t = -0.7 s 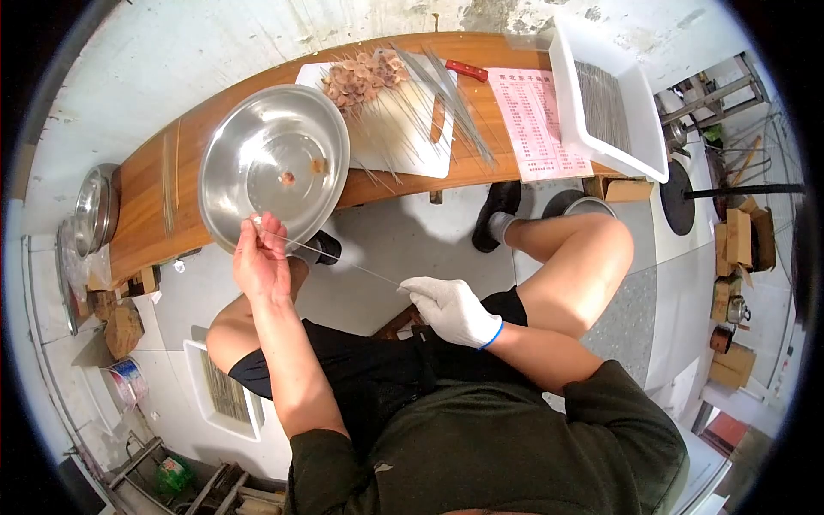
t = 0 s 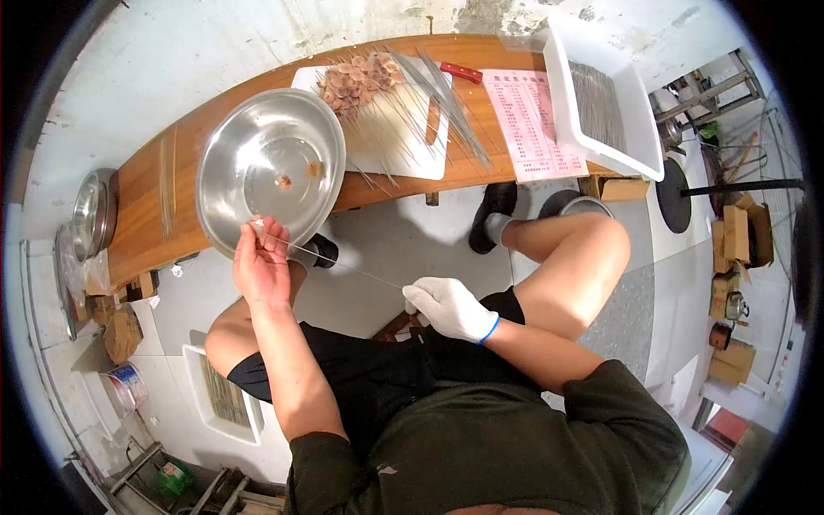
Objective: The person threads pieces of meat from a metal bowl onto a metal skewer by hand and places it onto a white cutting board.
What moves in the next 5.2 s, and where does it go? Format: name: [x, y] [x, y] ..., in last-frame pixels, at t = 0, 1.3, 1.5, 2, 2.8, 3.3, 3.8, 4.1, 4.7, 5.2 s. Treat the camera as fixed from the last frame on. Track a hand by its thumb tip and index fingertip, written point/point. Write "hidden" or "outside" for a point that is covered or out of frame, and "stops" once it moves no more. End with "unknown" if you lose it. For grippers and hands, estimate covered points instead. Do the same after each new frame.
thin metal skewer: [337, 261] [350, 269] [352, 268] [355, 267] [352, 262] [356, 262] [358, 263] [361, 263] [360, 252] [354, 238]
pale pink meat piece: [257, 224] [284, 229] [286, 228] [292, 230] [290, 225] [297, 227] [305, 228] [315, 229] [339, 228] [351, 230]
left hand: [242, 227]/[256, 219] [269, 232]/[282, 227] [271, 232]/[285, 227] [279, 230]/[294, 227] [274, 229]/[288, 217] [280, 228]/[294, 222] [290, 228]/[304, 222] [299, 226]/[314, 222] [324, 225]/[338, 223] [338, 227]/[351, 225]
right hand: [409, 295]/[414, 306] [412, 302]/[425, 323] [411, 301]/[426, 323] [414, 299]/[428, 322] [412, 295]/[426, 318] [415, 295]/[428, 319] [415, 295]/[429, 318] [416, 293]/[431, 317] [413, 287]/[427, 313] [412, 281]/[423, 310]

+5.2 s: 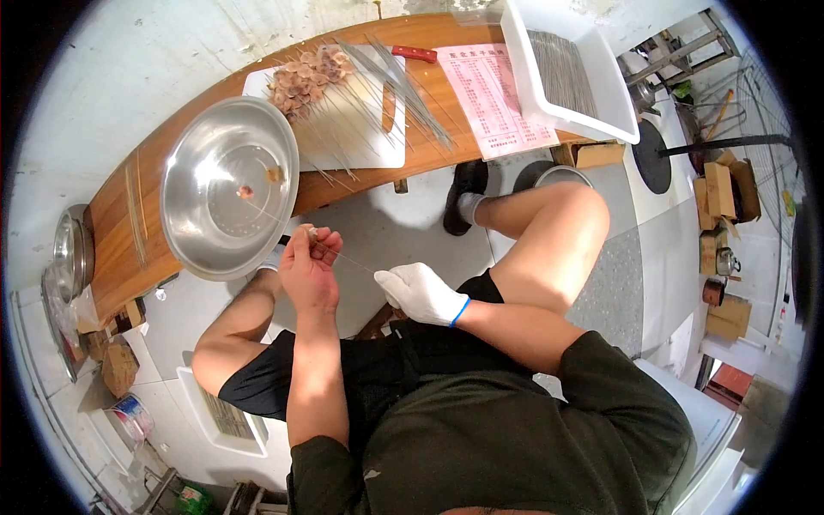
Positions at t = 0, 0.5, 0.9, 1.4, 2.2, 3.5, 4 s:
thin metal skewer: [315, 241] [348, 220] [347, 205] [330, 205] [315, 245] stops
pale pink meat piece: [312, 233] [329, 205] [333, 192] [322, 199] [311, 241] stops
tan meat piece: [274, 174] [274, 174] [274, 176] [252, 169] [229, 214] stops
left hand: [298, 232]/[311, 228] [277, 197]/[291, 197] [264, 178]/[254, 177] [252, 172]/[248, 169] [219, 221]/[227, 213] stops
right hand: [381, 277]/[396, 304] [390, 253]/[401, 282] [389, 243]/[399, 273] [388, 239]/[400, 268] [385, 270]/[405, 284] [383, 270]/[401, 285] [383, 276]/[402, 297]

